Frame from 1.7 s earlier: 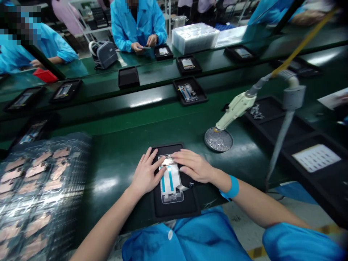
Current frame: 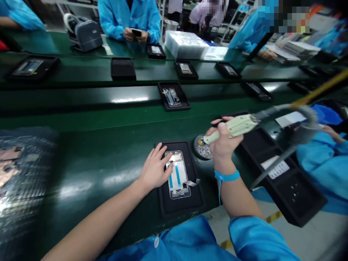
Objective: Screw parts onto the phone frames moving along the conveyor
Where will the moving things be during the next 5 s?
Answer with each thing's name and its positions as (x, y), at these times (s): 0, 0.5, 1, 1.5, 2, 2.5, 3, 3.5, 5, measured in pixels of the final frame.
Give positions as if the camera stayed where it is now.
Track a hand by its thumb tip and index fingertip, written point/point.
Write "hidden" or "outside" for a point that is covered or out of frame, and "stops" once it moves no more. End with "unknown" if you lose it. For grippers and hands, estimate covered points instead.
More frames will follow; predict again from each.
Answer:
pale green electric screwdriver: (234, 128) (191, 143) (189, 143) (188, 142) (186, 142) (221, 135) (216, 137) (210, 136) (210, 128)
black tray with phone frame: (179, 178) (179, 178) (179, 178) (179, 178) (179, 178) (163, 157) (106, 101) (99, 102) (99, 102)
black tray with phone frame: (174, 96) (174, 96) (174, 96) (174, 96) (174, 96) (174, 96) (174, 96) (157, 99) (169, 177)
left hand: (171, 163)/(172, 154) (173, 172)/(175, 162) (174, 171)/(176, 162) (174, 171)/(176, 162) (173, 170)/(175, 161) (165, 189)/(163, 171) (128, 120)/(130, 115) (153, 114)/(151, 112) (2, 204)/(9, 194)
right hand: (219, 123)/(222, 120) (176, 142)/(181, 134) (173, 144)/(178, 135) (173, 143)/(178, 134) (171, 144)/(176, 136) (208, 132)/(212, 124) (205, 133)/(210, 127) (201, 134)/(206, 125) (160, 156)/(159, 157)

